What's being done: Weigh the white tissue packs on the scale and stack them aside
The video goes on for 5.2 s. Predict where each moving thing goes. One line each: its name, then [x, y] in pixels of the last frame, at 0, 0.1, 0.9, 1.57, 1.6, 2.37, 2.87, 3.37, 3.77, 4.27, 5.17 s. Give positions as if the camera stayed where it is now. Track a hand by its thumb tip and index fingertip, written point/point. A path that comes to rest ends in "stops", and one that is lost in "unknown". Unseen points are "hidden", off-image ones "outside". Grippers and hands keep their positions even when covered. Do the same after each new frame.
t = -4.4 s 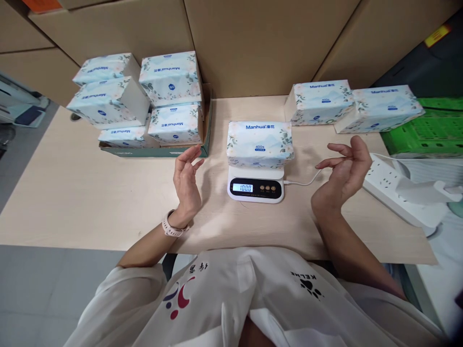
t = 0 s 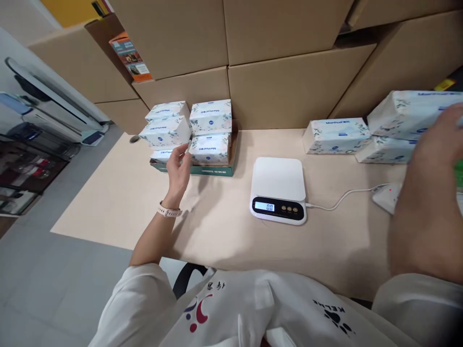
white floral tissue pack: [211, 147] [211, 147] [210, 148] [213, 136] [217, 134] [283, 169] stops
left hand: [190, 151]/[189, 146] [192, 155]/[190, 149] [193, 147]/[188, 141] [188, 138]/[192, 126] [190, 138]/[196, 126] [259, 164]/[260, 157] [228, 147]/[237, 146] [223, 142]/[231, 143] [222, 145]/[232, 143] [224, 146]/[233, 144] [233, 148]/[239, 148]

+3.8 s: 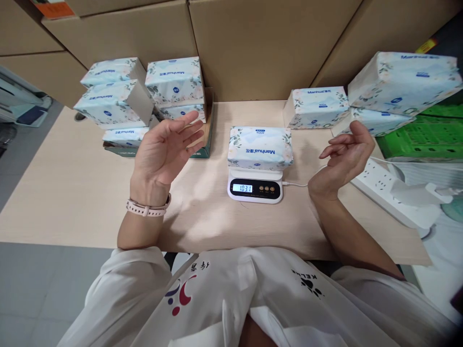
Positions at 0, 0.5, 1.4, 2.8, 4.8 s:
white floral tissue pack: [260, 147] [260, 147] [260, 147] [259, 148] [338, 78]
white floral tissue pack: [175, 81] [175, 81] [175, 81] [175, 81] [262, 115]
left hand: [184, 120]/[196, 117] [187, 121]/[198, 119] [198, 123]/[206, 124] [236, 145]/[243, 140] [227, 157]/[232, 126]
right hand: [366, 144]/[349, 124] [366, 145]/[349, 125] [359, 147]/[340, 128] [290, 147]/[289, 134] [314, 134]/[298, 106]

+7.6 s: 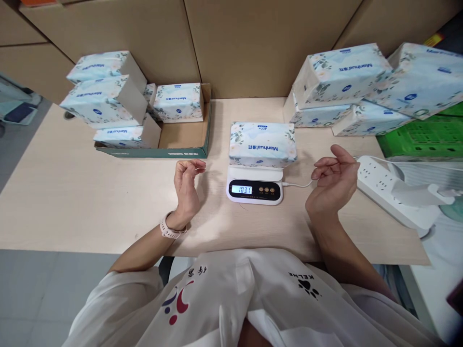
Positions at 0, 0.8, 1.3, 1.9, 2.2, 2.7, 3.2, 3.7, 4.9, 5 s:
white floral tissue pack: [263, 145] [263, 145] [263, 145] [263, 145] [263, 145] [263, 145] [263, 145] [343, 132] [328, 137] [328, 137]
white floral tissue pack: [103, 101] [103, 101] [103, 101] [103, 101] [103, 101] [103, 101] [103, 101] [103, 101] [132, 85] [160, 97]
left hand: [193, 163]/[194, 170] [193, 162]/[193, 171] [191, 161]/[192, 171] [191, 162]/[190, 170] [193, 164]/[191, 170] [193, 162]/[194, 164] [227, 142]/[229, 139] [338, 129]/[313, 118] [33, 83]/[85, 76] unknown
right hand: [359, 160]/[332, 148] [355, 160]/[330, 149] [351, 159]/[328, 148] [341, 161]/[320, 147] [331, 161]/[310, 148] [315, 161]/[304, 146] [305, 147]/[296, 133] [354, 133]/[362, 122] unknown

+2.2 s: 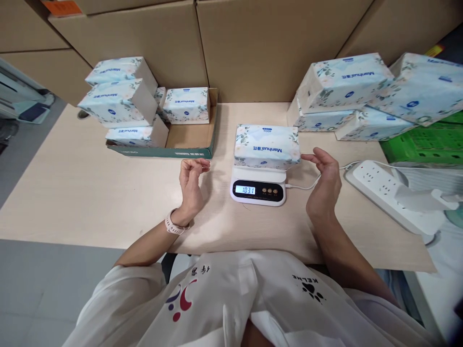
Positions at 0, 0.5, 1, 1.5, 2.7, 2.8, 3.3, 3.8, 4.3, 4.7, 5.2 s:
white floral tissue pack: [267, 147] [267, 147] [267, 147] [347, 137] [332, 141] stops
white floral tissue pack: [118, 103] [118, 103] [118, 103] [118, 103] [146, 87] [172, 100] [266, 145] stops
left hand: [200, 163]/[197, 169] [200, 161]/[201, 163] [233, 142]/[235, 140] [341, 133]/[316, 122] [63, 84]/[106, 78] unknown
right hand: [334, 163]/[313, 150] [319, 163]/[308, 149] [308, 148]/[300, 136] [357, 137]/[365, 127] unknown

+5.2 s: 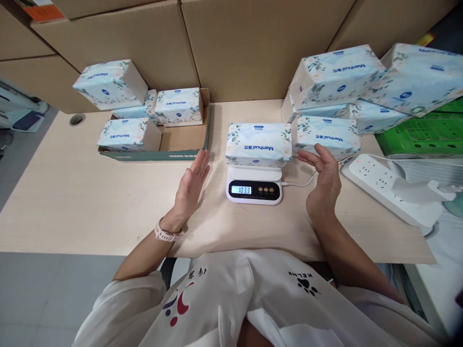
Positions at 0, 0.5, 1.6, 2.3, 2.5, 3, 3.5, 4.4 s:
white floral tissue pack: [259, 145] [259, 145] [259, 145] [259, 145] [257, 145] outside [379, 18] [379, 18]
white floral tissue pack: [179, 106] [179, 106] [179, 106] [179, 106] [179, 106] [179, 106] [179, 106] [164, 102]
right hand: [327, 169]/[315, 145] [327, 169]/[313, 145] [295, 182]/[297, 146] [299, 173]/[297, 144] [291, 163]/[284, 142] outside [406, 5]/outside unknown

